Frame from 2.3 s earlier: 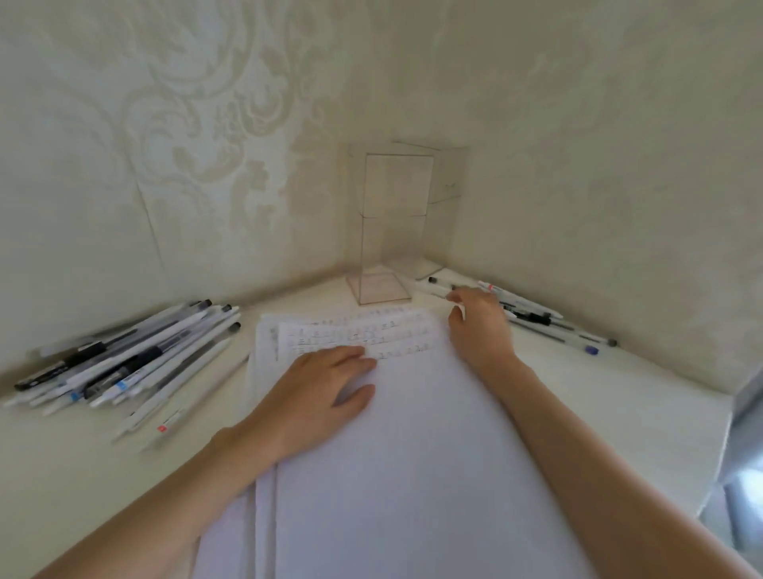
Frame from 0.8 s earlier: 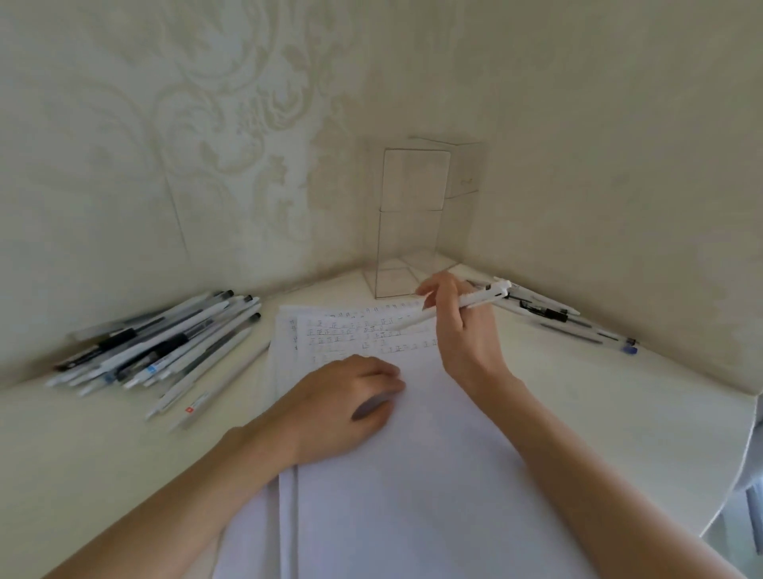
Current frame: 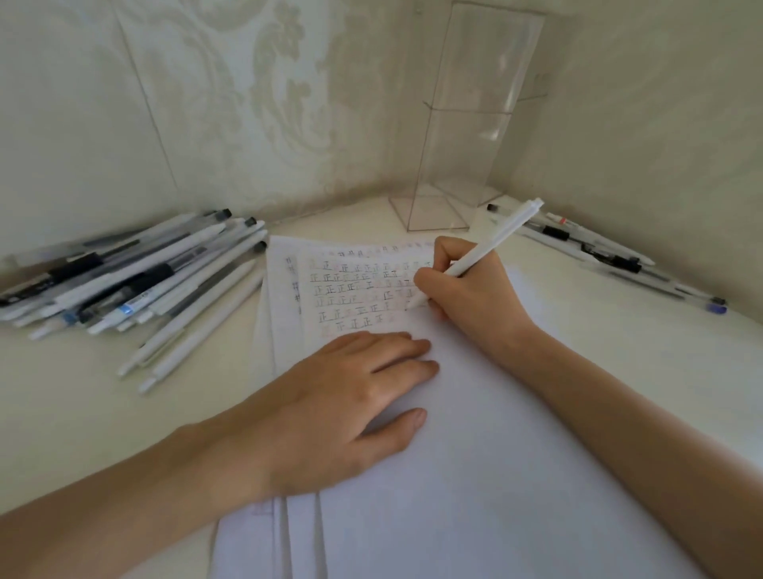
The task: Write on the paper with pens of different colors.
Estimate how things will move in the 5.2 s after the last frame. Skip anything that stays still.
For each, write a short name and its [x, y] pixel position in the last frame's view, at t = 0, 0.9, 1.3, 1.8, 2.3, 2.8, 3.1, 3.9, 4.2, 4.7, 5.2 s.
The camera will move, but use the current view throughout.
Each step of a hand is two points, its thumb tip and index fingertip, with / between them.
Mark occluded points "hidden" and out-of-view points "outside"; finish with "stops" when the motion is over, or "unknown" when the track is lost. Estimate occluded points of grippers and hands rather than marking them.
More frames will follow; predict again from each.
white retractable pen: [475, 254] [468, 259] [466, 260] [480, 260] [394, 324] [171, 186] [129, 223] [119, 235] stops
white retractable pen: [551, 241] [551, 241] [551, 241] [551, 241] [551, 241] [551, 241] [551, 241] [551, 241] [545, 232] [522, 247] [521, 230]
left hand: [432, 410]/[446, 359] [433, 408]/[439, 365] [432, 411]/[441, 364] [429, 397]/[438, 355] [428, 395]/[424, 337] [142, 218]/[179, 214] [110, 252]/[142, 251] [485, 309]/[495, 284] [498, 311]/[501, 287] [459, 423]/[480, 372] [440, 404]/[449, 365]
right hand: [420, 278]/[446, 283] [413, 285]/[438, 288] [412, 288]/[442, 288] [403, 245]/[425, 270] [392, 281]/[376, 259] [402, 262]/[400, 198] [406, 261]/[401, 213] [543, 245]/[544, 232] [549, 244]/[540, 233] [457, 241]/[494, 271] [520, 185]/[469, 231]

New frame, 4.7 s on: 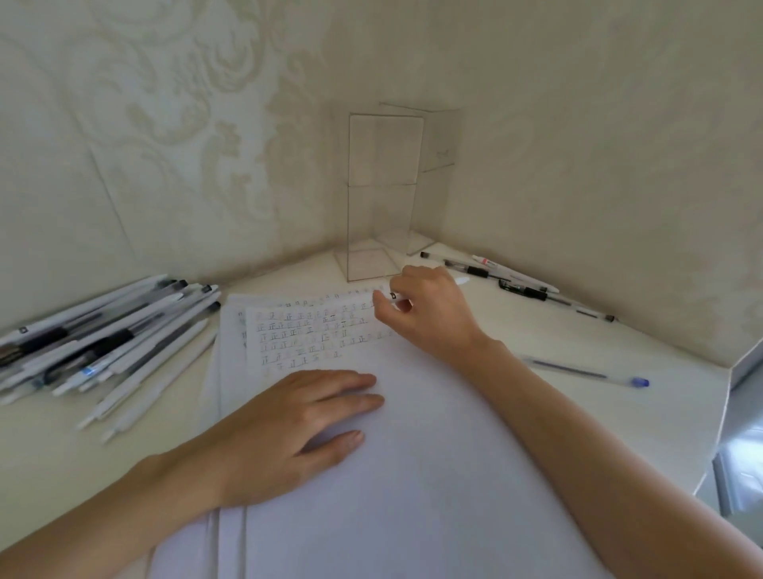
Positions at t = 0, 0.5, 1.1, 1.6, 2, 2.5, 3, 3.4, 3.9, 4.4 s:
white retractable pen: [427, 288] [420, 275] [403, 300] [403, 304] [401, 307] [402, 305] [402, 302] [342, 325] [334, 360] [282, 314]
left hand: [365, 437]/[394, 395] [357, 425]/[373, 392] [357, 426]/[375, 384] [355, 423]/[369, 390] [355, 423]/[369, 389] [355, 423]/[369, 388] [355, 423]/[371, 387] [358, 408]/[350, 320] [360, 426]/[362, 349] [263, 341]/[284, 326]
right hand: [375, 287]/[410, 309] [415, 240]/[383, 279] [358, 293]/[367, 311] [359, 325]/[376, 328] [357, 327]/[373, 331] [356, 326]/[373, 331] [353, 322]/[379, 326] [366, 307]/[351, 281] [331, 319]/[327, 305] [331, 310]/[331, 263]

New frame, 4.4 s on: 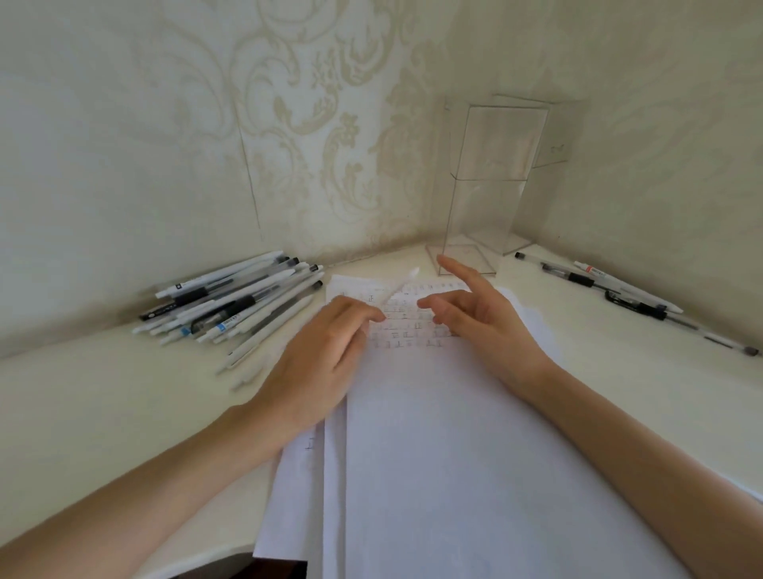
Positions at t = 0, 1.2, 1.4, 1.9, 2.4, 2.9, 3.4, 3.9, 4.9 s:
white retractable pen: [384, 298] [276, 337] stops
clear pen with blue end: hidden [728, 462] [647, 380] [439, 343] [456, 321] [447, 343] [539, 298] [503, 308] [503, 306]
left hand: [367, 322]/[384, 310] [477, 445]/[493, 384] [460, 414]/[458, 378] [407, 355]/[395, 350] [403, 337]/[404, 326] [427, 357]/[426, 367] [441, 382]/[449, 338] [444, 403]/[452, 348] [446, 401]/[453, 351]
right hand: [431, 300]/[434, 255] [658, 441]/[669, 445] [607, 362]/[600, 360] [432, 345]/[420, 325] [459, 294]/[446, 305] [432, 335]/[440, 347] [476, 288]/[496, 307] [459, 319]/[475, 325] [460, 320]/[476, 326]

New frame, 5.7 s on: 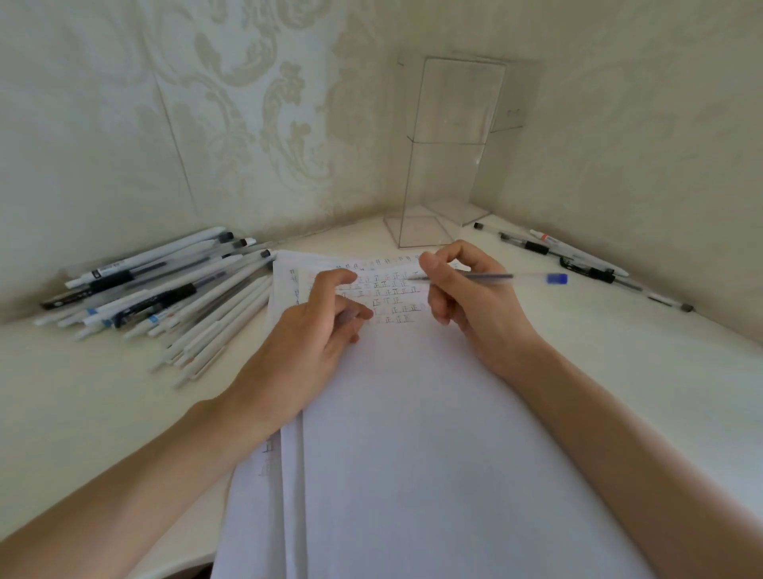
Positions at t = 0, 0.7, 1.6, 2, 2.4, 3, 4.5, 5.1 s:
clear pen with blue end: [486, 277] [437, 298] [192, 243] [191, 250] stops
clear pen with black grip: [626, 284] [626, 284] [626, 284] [626, 284] [627, 285] [525, 287] [502, 269] [489, 274]
pen cap with black clip: [572, 265] [572, 265] [572, 265] [572, 265] [571, 267] [457, 291] [393, 323] [393, 327]
left hand: [362, 316]/[361, 284] [383, 333]/[361, 351] [151, 257]/[146, 246] [445, 313]/[451, 284] [489, 339]/[489, 300] [483, 300]/[465, 282] [443, 362]/[444, 314] [435, 358]/[435, 325]
right hand: [424, 250]/[438, 277] [396, 279]/[429, 310] [400, 272]/[404, 298] [516, 272]/[506, 269] [598, 281]/[607, 271] [489, 289]/[482, 283] [437, 266]/[449, 283] [438, 292]/[457, 299]

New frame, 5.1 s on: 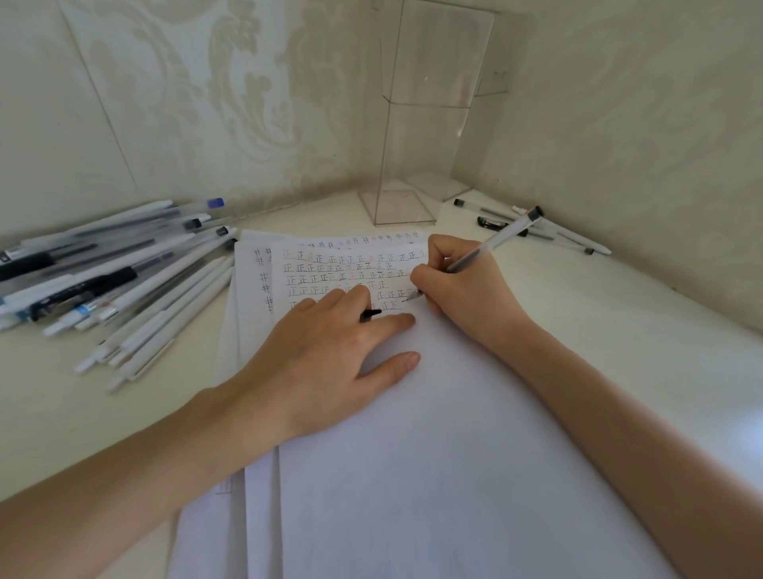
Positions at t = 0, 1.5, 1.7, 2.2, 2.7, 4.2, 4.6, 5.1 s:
clear pen with black grip: [475, 254] [485, 250] [479, 258] [464, 269] [421, 200] hidden hidden hidden
clear pen with black grip: [535, 235] [535, 235] [535, 235] [535, 235] [535, 235] [529, 243] [438, 248] [450, 238]
pen cap with black clip: [370, 314] [359, 284] [363, 288] [381, 304] [344, 245] hidden hidden hidden
pen cap with black clip: [489, 223] [489, 223] [489, 223] [489, 223] [489, 223] [490, 223] [389, 260] [396, 252]
left hand: [417, 349]/[415, 311] [372, 294]/[368, 274] [376, 301]/[371, 275] [393, 308]/[393, 305] [349, 253]/[368, 218] [480, 327]/[469, 278] [418, 261]/[393, 253] [416, 251]/[409, 255]
right hand: [418, 274]/[439, 281] [428, 223]/[413, 251] [425, 238]/[438, 266] [391, 249]/[432, 288] [395, 231]/[370, 257] [534, 233]/[526, 229] [437, 246]/[425, 240] [430, 234]/[437, 249]

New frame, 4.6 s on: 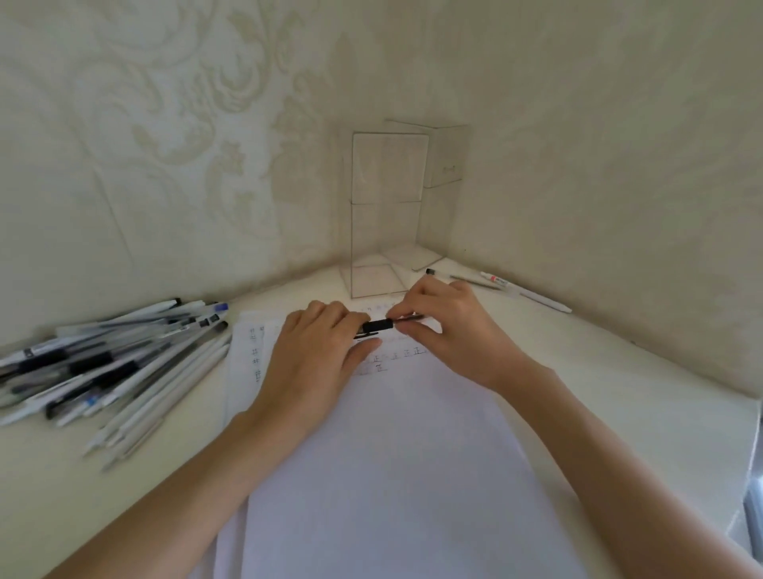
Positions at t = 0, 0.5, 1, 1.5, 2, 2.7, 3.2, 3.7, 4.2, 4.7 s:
clear pen with black grip: [399, 320] [404, 314] [432, 310] [444, 325] [443, 321] [447, 320] [447, 318] [446, 323] [432, 334] [421, 344]
pen cap with black clip: [358, 332] [359, 328] [349, 351] [350, 391] [347, 385] [345, 385] [344, 384] [342, 358] [348, 366] [358, 378]
left hand: [377, 334]/[361, 327] [373, 327]/[370, 330] [390, 341]/[359, 321] [394, 428]/[400, 383] [393, 420]/[389, 382] [391, 423]/[396, 368] [389, 425]/[398, 365] [353, 360]/[349, 333] [360, 367]/[355, 336] [367, 383]/[356, 388]
right hand: [396, 319]/[387, 314] [385, 311]/[391, 324] [413, 302]/[387, 309] [399, 345]/[419, 350] [401, 337]/[419, 346] [408, 339]/[424, 345] [407, 341]/[427, 343] [415, 297]/[404, 326] [394, 310]/[401, 342] [382, 325]/[389, 357]

